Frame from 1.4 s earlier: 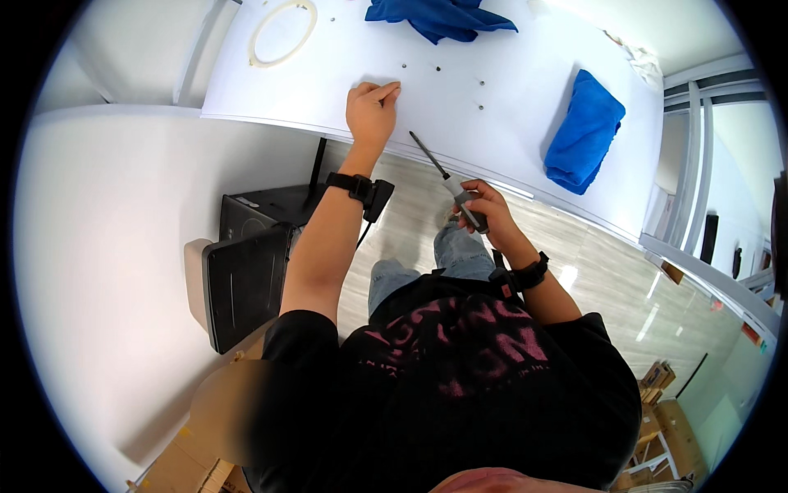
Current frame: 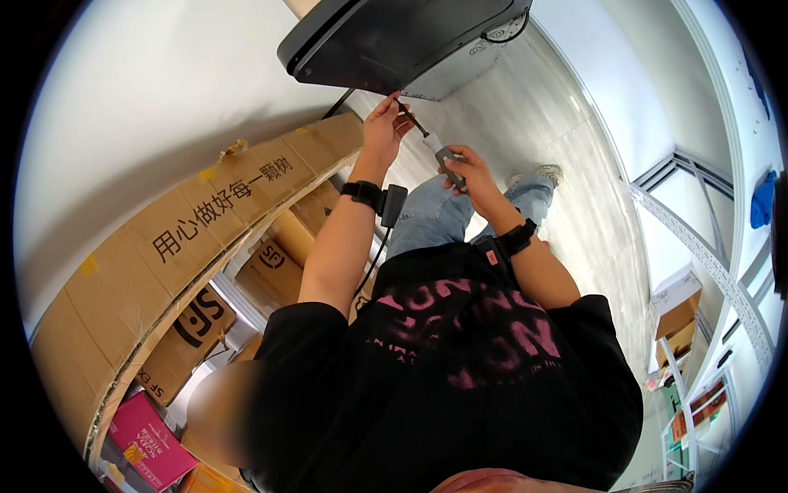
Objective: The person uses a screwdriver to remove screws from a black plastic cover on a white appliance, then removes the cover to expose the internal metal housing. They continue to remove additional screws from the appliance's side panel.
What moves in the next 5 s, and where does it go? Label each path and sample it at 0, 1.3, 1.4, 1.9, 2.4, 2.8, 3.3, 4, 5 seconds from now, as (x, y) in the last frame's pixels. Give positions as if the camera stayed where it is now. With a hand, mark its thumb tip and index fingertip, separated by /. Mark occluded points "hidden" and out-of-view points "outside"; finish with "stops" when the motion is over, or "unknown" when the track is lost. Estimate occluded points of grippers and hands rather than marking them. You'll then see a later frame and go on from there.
right hand: (449, 161)/(445, 153) (450, 148)/(439, 145) (451, 148)/(439, 145) (446, 151)/(441, 143) (437, 163)/(442, 139) (439, 155)/(439, 140) (446, 150)/(442, 140) (435, 153)/(439, 137) (440, 150)/(439, 138)

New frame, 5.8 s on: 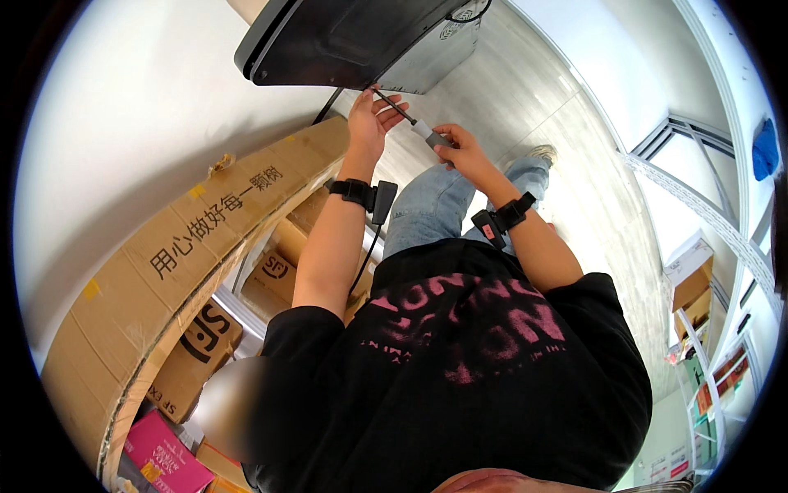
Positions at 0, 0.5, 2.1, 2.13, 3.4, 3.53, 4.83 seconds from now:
gray-handled screwdriver: (422, 129) (517, 119) outside outside outside outside outside
black plastic cover: (341, 41) (341, 41) (341, 41) (341, 41) outside outside outside
small dark screw: (373, 88) (459, 51) hidden hidden hidden hidden hidden
left hand: (369, 92)/(381, 87) (453, 49)/(464, 47) outside outside (291, 27)/(284, 29) (292, 27)/(286, 29) (346, 47)/(337, 38)
right hand: (436, 148)/(434, 132) (534, 144)/(527, 125) (683, 15)/(672, 4) (675, 7)/outside outside outside outside

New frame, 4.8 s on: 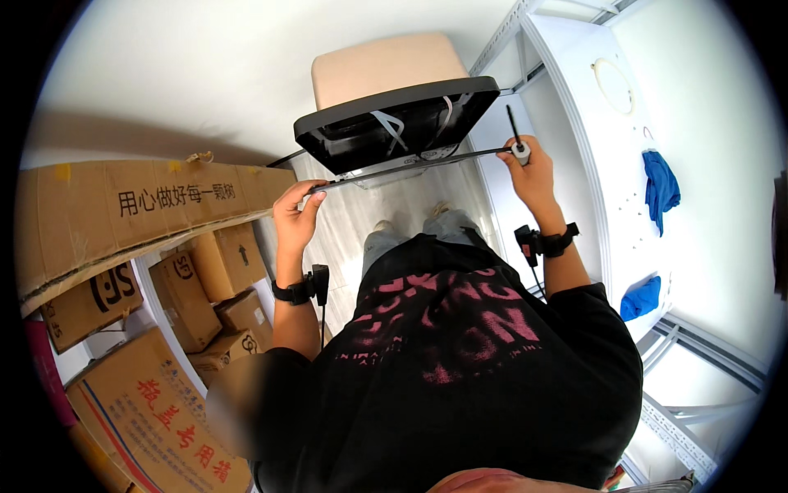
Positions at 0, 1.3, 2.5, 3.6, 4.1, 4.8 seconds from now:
gray-handled screwdriver: (520, 147) (666, 147) (644, 144) (463, 185) (469, 186) (462, 187)
black plastic cover: (410, 168) (650, 96) (625, 98) hidden hidden hidden
left hand: (325, 195)/(322, 183) (558, 70)/(563, 70) (566, 95)/(556, 82) (448, 158)/(457, 159) (453, 156)/(462, 154) (448, 156)/(456, 150)
right hand: (502, 152)/(513, 145) (660, 141)/(662, 133) (639, 144)/(640, 148) (465, 204)/(467, 186) (472, 205)/(482, 197) (463, 207)/(471, 202)

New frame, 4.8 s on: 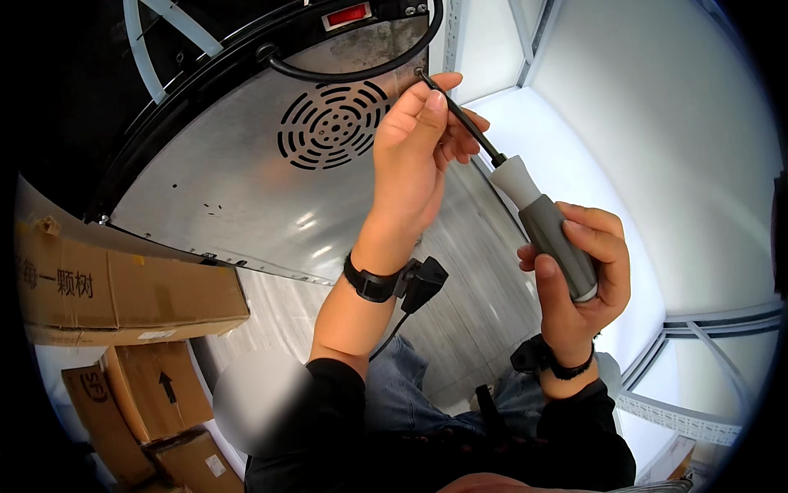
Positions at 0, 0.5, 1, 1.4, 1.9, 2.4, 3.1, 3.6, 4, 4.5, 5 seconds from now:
gray-handled screwdriver: (515, 182) (511, 173) (487, 157) (484, 156) (470, 162) (465, 168) (467, 166) (460, 166) (455, 172) (459, 180) (471, 189)
small metal screw: (419, 71) (417, 72) (412, 71) (414, 70) (422, 72) (420, 75) (411, 70) (386, 58) (393, 64) (397, 68) (404, 78)
left hand: (433, 89)/(456, 80) (424, 89)/(454, 82) (407, 85)/(423, 84) (402, 87)/(416, 79) (421, 80)/(434, 72) (414, 82)/(429, 81) (416, 78)/(431, 74) (382, 66)/(422, 74) (389, 68)/(425, 70) (390, 70)/(426, 79) (399, 75)/(432, 81)
right hand: (538, 257)/(564, 228) (541, 244)/(568, 216) (526, 228)/(557, 214) (516, 252)/(582, 200) (487, 270)/(554, 210) (486, 271)/(518, 249) (494, 251)/(521, 197) (482, 251)/(505, 192) (474, 258)/(496, 213) (477, 269)/(501, 225) (500, 272)/(515, 229)

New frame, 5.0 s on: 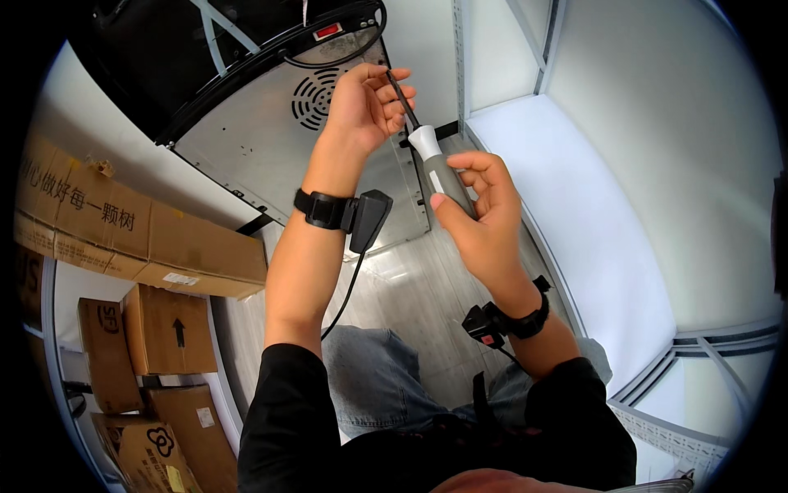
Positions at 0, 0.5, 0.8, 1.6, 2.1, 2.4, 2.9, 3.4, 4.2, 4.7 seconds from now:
gray-handled screwdriver: (426, 143) (592, 153) (626, 239) (621, 301) (618, 286) (590, 247) (484, 194) (445, 179) (446, 169) (448, 179)
small metal screw: (387, 71) (594, 122) (625, 194) (634, 241) (637, 269) stops
left hand: (383, 70)/(408, 73) (525, 88)/(537, 91) (605, 179)/(607, 182) (621, 254)/(621, 253) (604, 243)/(603, 243) (564, 195)/(571, 199) (429, 124)/(449, 126) (412, 114)/(432, 112) (422, 112)/(438, 112) (427, 114)/(443, 111)
right hand: (439, 199)/(452, 166) (620, 179)/(612, 159) (631, 252)/(627, 242) (618, 307)/(616, 306) (612, 296)/(614, 291) (590, 268)/(592, 251) (498, 231)/(505, 203) (454, 219)/(464, 199) (446, 220)/(462, 182) (443, 224)/(471, 195)

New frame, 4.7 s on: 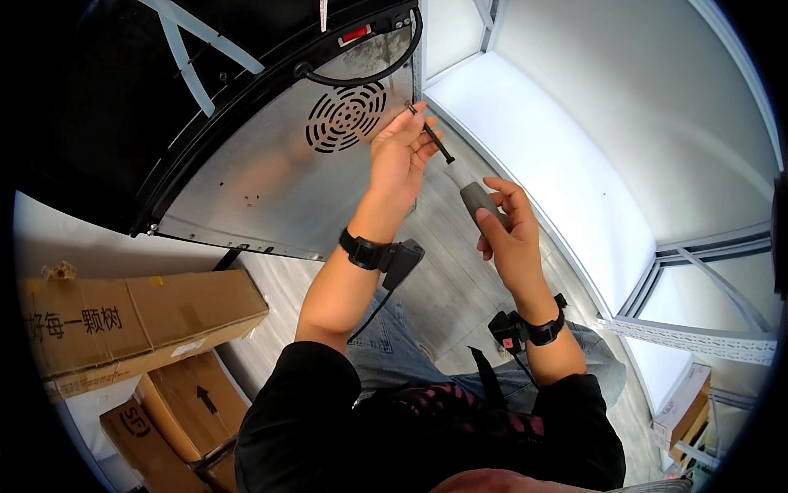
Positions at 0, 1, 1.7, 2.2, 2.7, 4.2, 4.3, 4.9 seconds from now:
gray-handled screwdriver: (459, 174) (451, 180) (455, 181) (449, 185) (469, 195) (566, 217) (565, 216) (413, 180)
small metal screw: (408, 105) (408, 105) (409, 105) (411, 107) (432, 120) (580, 165) stops
left hand: (417, 114)/(426, 106) (415, 116)/(421, 108) (417, 116)/(424, 109) (411, 119)/(420, 108) (422, 119)/(438, 114) (568, 160)/(567, 158) (567, 159)/(566, 157) (378, 128)/(390, 125)
right hand: (475, 217)/(486, 182) (473, 212)/(463, 194) (459, 221)/(466, 188) (469, 215)/(460, 193) (491, 221)/(478, 201) (567, 227)/(563, 226) (567, 226)/(562, 225) (426, 205)/(425, 187)

